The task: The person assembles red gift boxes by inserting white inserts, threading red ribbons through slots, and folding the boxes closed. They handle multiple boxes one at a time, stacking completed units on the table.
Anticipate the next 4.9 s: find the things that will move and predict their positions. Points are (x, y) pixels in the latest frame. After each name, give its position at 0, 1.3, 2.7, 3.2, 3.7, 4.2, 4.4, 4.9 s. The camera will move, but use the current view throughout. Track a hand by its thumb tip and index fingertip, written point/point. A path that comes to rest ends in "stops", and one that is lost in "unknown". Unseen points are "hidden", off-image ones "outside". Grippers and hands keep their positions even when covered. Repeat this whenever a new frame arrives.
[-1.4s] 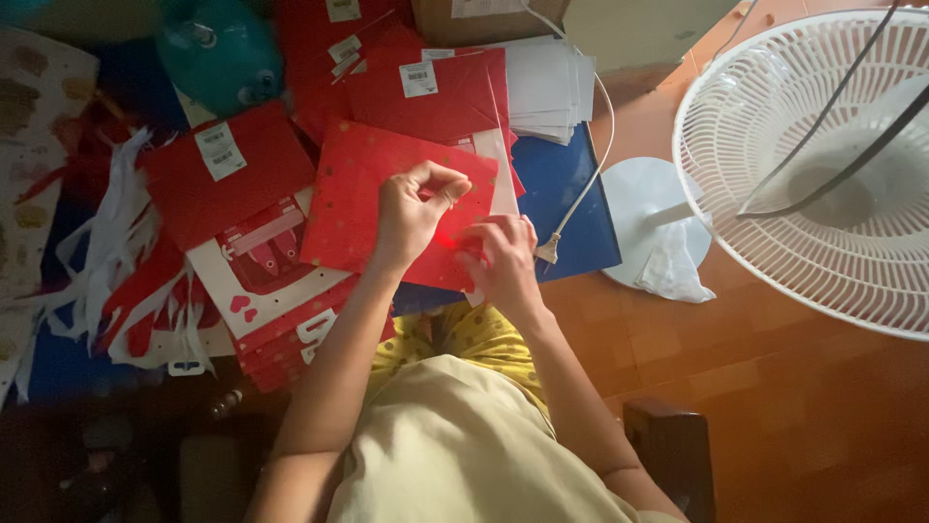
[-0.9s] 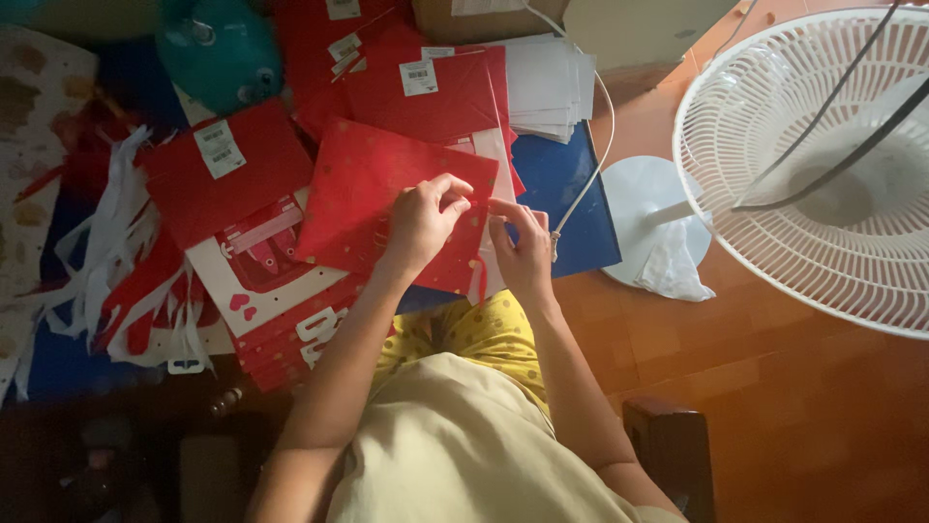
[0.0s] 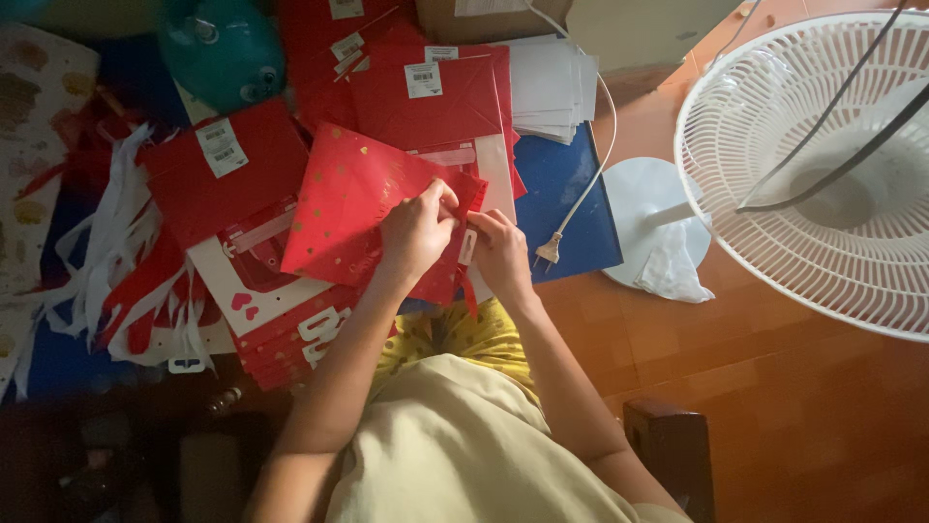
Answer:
red gift bag with gold hearts: (380, 212) (376, 228) (358, 217) (351, 207) (363, 202) (333, 219) (323, 229) (387, 207)
red ribbon: (464, 215) (507, 206) (461, 251) (458, 244) (460, 231) (462, 217) (450, 208) hidden
left hand: (450, 217)/(449, 201) (454, 205)/(452, 207) (444, 250)/(437, 238) (430, 250)/(425, 245) (438, 259)/(432, 252) (410, 249)/(403, 242) (400, 247)/(395, 239) (474, 285)/(461, 251)
right hand: (479, 228)/(466, 209) (548, 196)/(543, 194) (455, 276)/(453, 238) (463, 275)/(459, 271) (471, 242)/(462, 220) (451, 274)/(440, 257) (502, 250)/(494, 233) (488, 245)/(485, 222)

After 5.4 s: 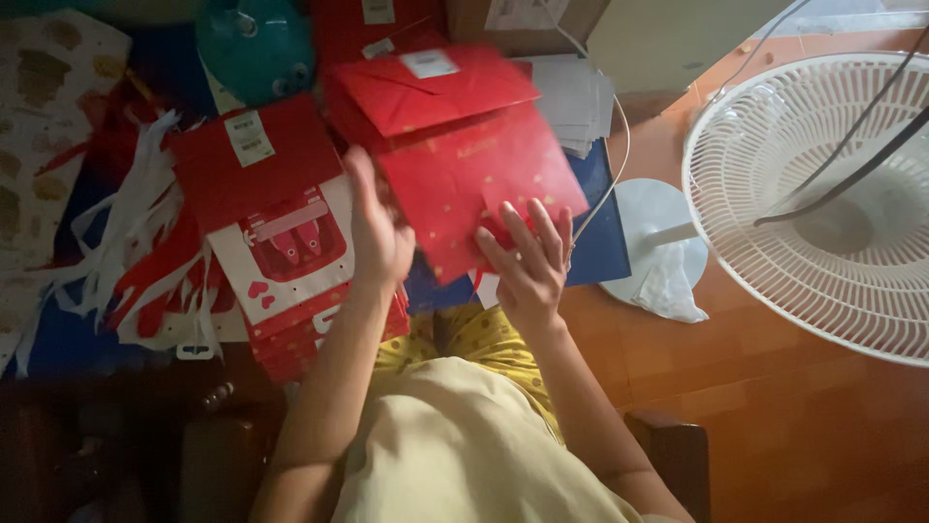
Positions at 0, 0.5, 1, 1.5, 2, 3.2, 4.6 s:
red gift bag with gold hearts: (457, 157) (481, 160) (478, 156) (444, 145) (557, 158) stops
white and red gift bag with suitcase print: (271, 208) (271, 208) (271, 208) (271, 208) (273, 207) (418, 179) (432, 148)
left hand: (347, 164)/(389, 145) (459, 160)/(443, 119) (453, 140)/(448, 120) (403, 224)/(406, 193) (353, 295)/(322, 237) (452, 249)/(467, 224) (406, 147)/(424, 121)
right hand: (506, 247)/(482, 227) (506, 244)/(483, 230) (491, 242)/(475, 222) (443, 250)/(448, 214) (402, 273)/(394, 251) (518, 254)/(532, 217) (438, 235)/(423, 213)

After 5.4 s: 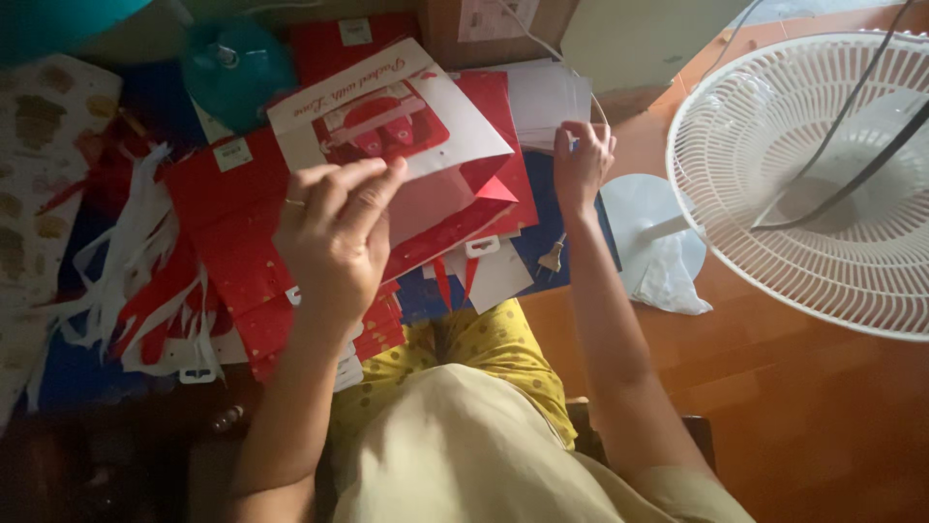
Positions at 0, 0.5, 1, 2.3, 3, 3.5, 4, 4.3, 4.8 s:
white and red gift bag with suitcase print: (395, 148) (394, 144) (395, 164) (388, 131) (470, 157) (462, 149) (460, 142) (435, 103) (386, 147)
white card insert: (549, 99) (543, 96) (513, 112) (477, 286) hidden hidden hidden hidden hidden
left hand: (380, 189)/(402, 157) (409, 212)/(422, 188) (483, 230)/(462, 162) (390, 198)/(407, 183) (440, 131)/(455, 114) (404, 70)/(414, 56) (416, 87)/(445, 58) (377, 58)/(388, 7) (420, 212)/(445, 184)
right hand: (559, 122)/(565, 118) (550, 107)/(570, 107) (546, 201)/(551, 213) (497, 262)/(518, 239) (447, 141)/(443, 128) (412, 160)/(409, 144) (390, 179)/(385, 155) (420, 193)/(411, 152) (479, 183)/(460, 159)

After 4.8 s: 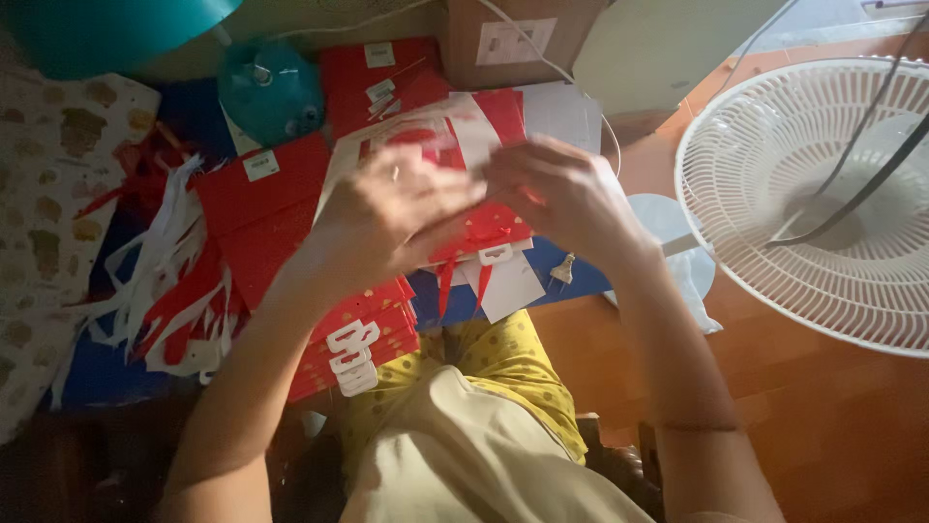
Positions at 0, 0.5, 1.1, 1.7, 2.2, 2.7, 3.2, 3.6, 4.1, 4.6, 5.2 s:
white and red gift bag with suitcase print: (414, 157) (432, 245) (445, 250) (453, 228) stops
red ribbon: hidden hidden hidden hidden hidden hidden hidden (184, 250) (314, 211) (284, 227) (237, 251)
red ribbon: hidden hidden hidden hidden hidden hidden hidden (184, 250) (319, 203) (284, 227) (214, 257)
white ribbon: hidden hidden hidden hidden hidden hidden hidden hidden (270, 226) (208, 235) (217, 216)
left hand: (444, 218)/(468, 192) (381, 210)/(351, 164) (399, 200)/(393, 164) (425, 231)/(416, 202) (448, 243)/(418, 197) (320, 222)/(316, 206) (188, 265)/(163, 253) (187, 251)/(180, 252) (293, 254)/(287, 240) (158, 257)/(130, 250) (203, 250)/(213, 253)
right hand: (499, 193)/(483, 168) (516, 314)/(508, 270) (495, 199)/(491, 152) (505, 222)/(488, 199) (475, 233)/(479, 199) (373, 270)/(372, 221) (292, 329)/(266, 291) (287, 319)/(266, 290) (304, 241)/(310, 251) (285, 235)/(269, 235) (283, 252)/(277, 265)

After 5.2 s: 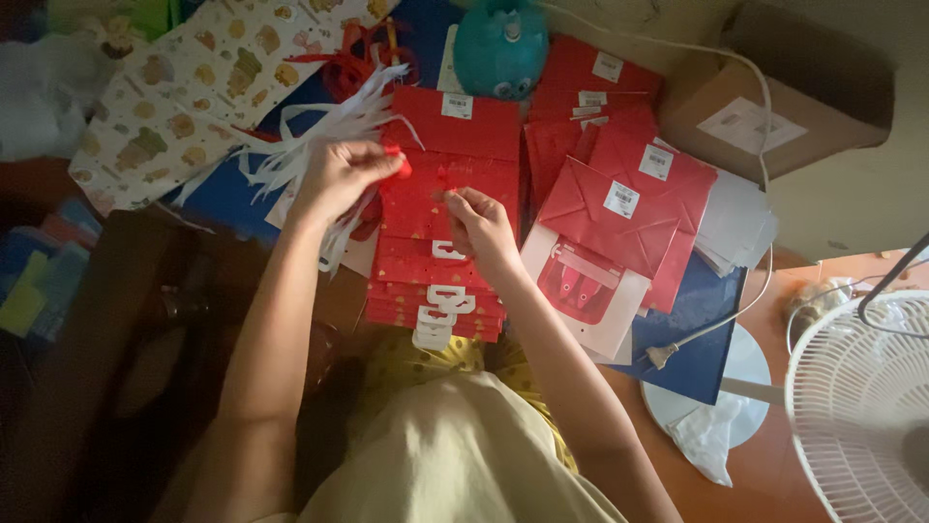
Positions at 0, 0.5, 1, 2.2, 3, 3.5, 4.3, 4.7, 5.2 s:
red ribbon: (421, 171) (472, 218) (568, 317) (574, 325) (561, 345) (555, 393) (557, 352) (575, 363) (574, 352)
red ribbon: (401, 166) (479, 184) (661, 242) (553, 245) (546, 284) (532, 270) (538, 259) (542, 263) (551, 262)
left hand: (404, 156)/(405, 163) (463, 256)/(458, 241) (513, 350)/(508, 334) (588, 280)/(593, 279) (574, 339)/(577, 345) (545, 328)/(538, 295) (574, 303)/(546, 298) (584, 319)/(581, 309) (594, 325)/(598, 315)
right hand: (452, 194)/(437, 201) (495, 186)/(486, 192) (667, 256)/(657, 250) (581, 355)/(576, 358) (592, 338)/(601, 336) (622, 356)/(623, 359) (589, 339)/(590, 335) (589, 335)/(597, 330) (604, 342)/(592, 330)

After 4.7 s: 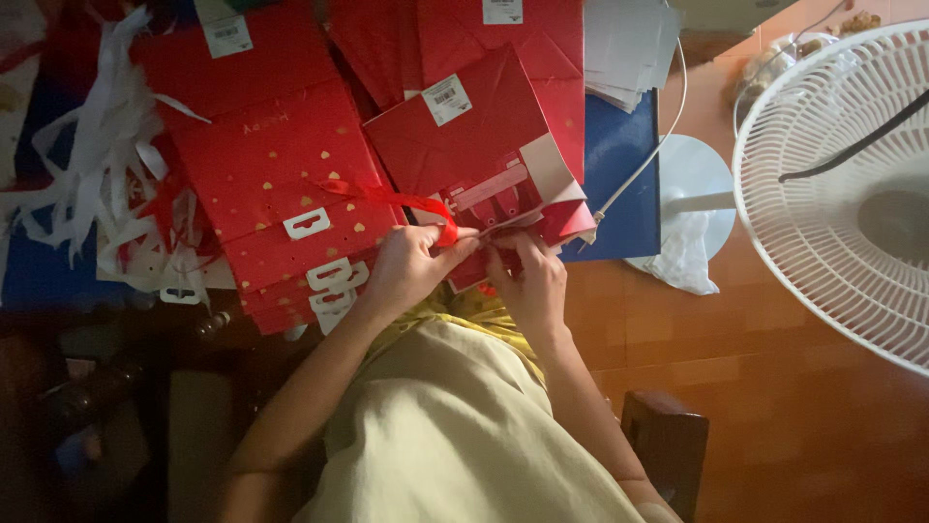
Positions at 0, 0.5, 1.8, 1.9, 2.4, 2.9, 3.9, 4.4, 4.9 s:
red ribbon: (489, 288) (489, 273) hidden hidden hidden (508, 219) (547, 249) (524, 208) (508, 191)
red ribbon: (404, 200) (408, 197) (474, 168) (483, 173) (487, 181) (462, 168) (453, 191) (464, 200) (449, 189)
left hand: (472, 243)/(470, 230) (484, 246)/(485, 232) (539, 222)/(536, 215) (536, 227)/(529, 219) (542, 226)/(531, 222) (501, 194)/(494, 203) (495, 247)/(476, 233) (484, 246)/(486, 228) (451, 238)/(452, 216)
right hand: (492, 252)/(500, 242) (515, 249)/(501, 241) (540, 239)/(532, 222) (540, 239)/(534, 221) (539, 247)/(529, 233) (552, 252)/(543, 244) (578, 253)/(566, 247) (509, 272)/(489, 244) (510, 249)/(502, 222)

